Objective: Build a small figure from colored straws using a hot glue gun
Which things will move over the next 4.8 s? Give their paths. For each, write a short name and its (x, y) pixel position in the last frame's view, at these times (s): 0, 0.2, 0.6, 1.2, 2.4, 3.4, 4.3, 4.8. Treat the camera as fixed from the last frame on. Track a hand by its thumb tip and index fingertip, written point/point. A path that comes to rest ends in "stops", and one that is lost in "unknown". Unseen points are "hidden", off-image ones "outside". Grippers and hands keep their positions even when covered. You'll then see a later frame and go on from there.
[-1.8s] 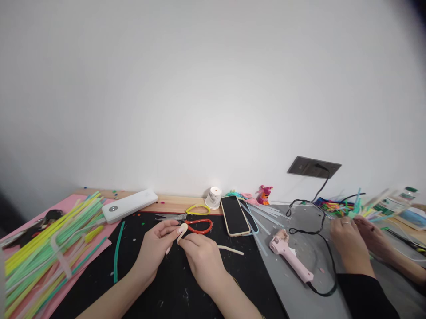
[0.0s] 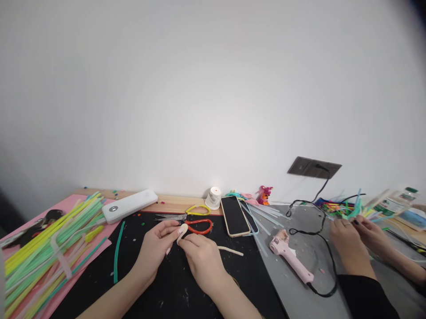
cream pipe cleaner with coiled end: (181, 232) (181, 232) (182, 231) (192, 230) (197, 233) (201, 224) (208, 223) (208, 225)
left hand: (185, 227)/(180, 224) (185, 227)/(180, 224) (181, 224)/(176, 220) (185, 225)/(181, 220) (191, 232)/(187, 230) (189, 230)/(187, 228) (192, 236)/(189, 235) (192, 237)/(188, 235)
right hand: (184, 245)/(176, 243) (185, 245)/(176, 243) (189, 240)/(182, 238) (198, 231)/(191, 233) (205, 230)/(193, 227) (207, 227)/(210, 216) (198, 229)/(201, 235) (200, 226)/(202, 232)

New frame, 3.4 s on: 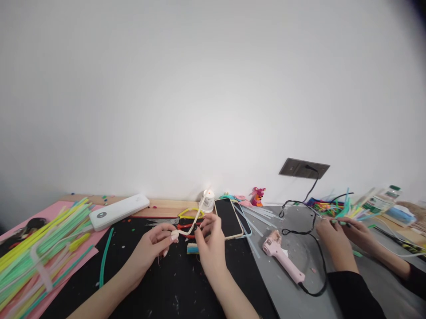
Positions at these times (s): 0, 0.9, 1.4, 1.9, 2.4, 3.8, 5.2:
cream pipe cleaner with coiled end: (192, 228) (199, 226) (200, 228) (201, 226) (201, 226) (190, 220) (188, 215)
pink hot glue gun: (280, 254) (280, 254) (280, 254) (280, 254) (280, 254) hidden (207, 237)
left hand: (180, 234)/(178, 232) (182, 240)/(180, 239) (182, 240)/(179, 239) (187, 253)/(184, 252) (185, 247)/(182, 245) (179, 237)/(179, 235) (176, 237)/(174, 235)
right hand: (198, 230)/(201, 219) (189, 233)/(192, 239) (190, 229)/(193, 236) stops

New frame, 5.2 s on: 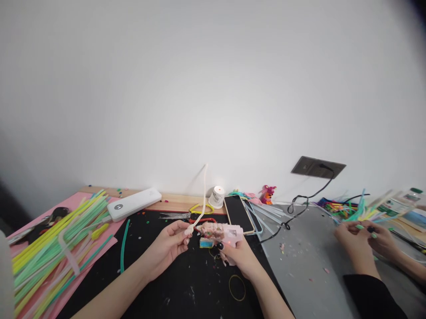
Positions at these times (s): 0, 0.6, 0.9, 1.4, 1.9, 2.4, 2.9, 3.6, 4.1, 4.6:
right hand: (217, 243)/(215, 232) (215, 244)/(216, 233) (215, 244)/(216, 233) (215, 245)/(215, 235) (213, 248)/(212, 239) (215, 244)/(215, 235) (215, 245)/(216, 237) (212, 248)/(211, 242) (212, 247)/(211, 241) (214, 245)/(215, 237)

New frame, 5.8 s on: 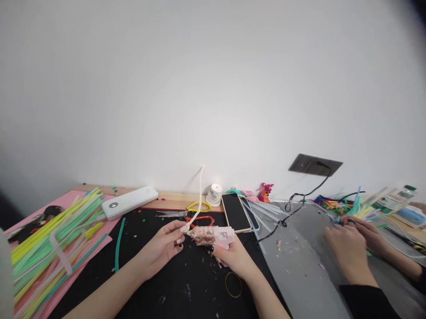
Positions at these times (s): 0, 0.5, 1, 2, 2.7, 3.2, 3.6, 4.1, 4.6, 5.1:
cream pipe cleaner with coiled end: (200, 205) (200, 204) (200, 202) (199, 202) (198, 200) (183, 190) (183, 190) (184, 190) (185, 192) (192, 197)
pink hot glue gun: (215, 236) (215, 236) (214, 237) (215, 237) (219, 234) (212, 229) (208, 226) (216, 228) (231, 219) (253, 221)
left hand: (186, 230)/(184, 226) (187, 228)/(184, 226) (185, 226)/(182, 223) (185, 227)/(182, 222) (183, 226)/(180, 222) (171, 217)/(167, 213) (172, 218)/(167, 214) (172, 218)/(167, 214) (174, 219)/(168, 215) (177, 224)/(173, 222)

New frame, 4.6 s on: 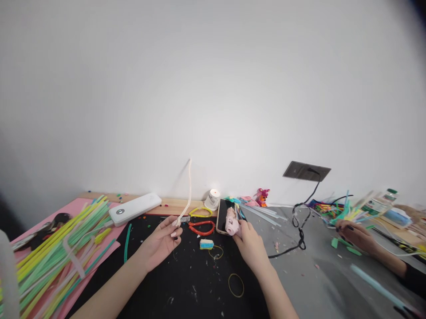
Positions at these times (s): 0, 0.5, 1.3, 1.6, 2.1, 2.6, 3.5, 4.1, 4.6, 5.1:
cream pipe cleaner with coiled end: (190, 198) (196, 203) (210, 223) (214, 220) (217, 222) (220, 227) (218, 232) (216, 241) stops
pink hot glue gun: (232, 222) (252, 224) (261, 235) stops
left hand: (181, 223)/(175, 220) (184, 228)/(179, 226) (197, 239)/(195, 241) (199, 244)/(199, 244) (197, 241)/(197, 249) (194, 229)/(193, 237) (191, 226)/(192, 230) (192, 228)/(191, 231) stops
right hand: (237, 233)/(236, 226) (260, 233)/(258, 230) (212, 221)/(208, 221) (210, 223)/(212, 229) (211, 224)/(213, 228) (209, 228)/(210, 231) (206, 233)/(205, 238) (198, 240)/(195, 245) stops

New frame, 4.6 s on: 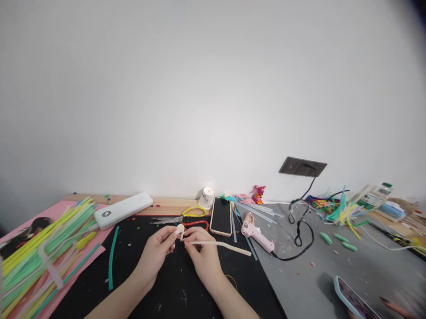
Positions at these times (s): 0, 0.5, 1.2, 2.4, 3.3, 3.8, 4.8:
cream pipe cleaner with coiled end: (208, 243) (208, 243) (217, 234) (214, 233) stops
right hand: (186, 243)/(183, 248) (187, 242)/(183, 247) (199, 230)/(196, 233) (196, 237)/(191, 241) (194, 238)/(189, 242) stops

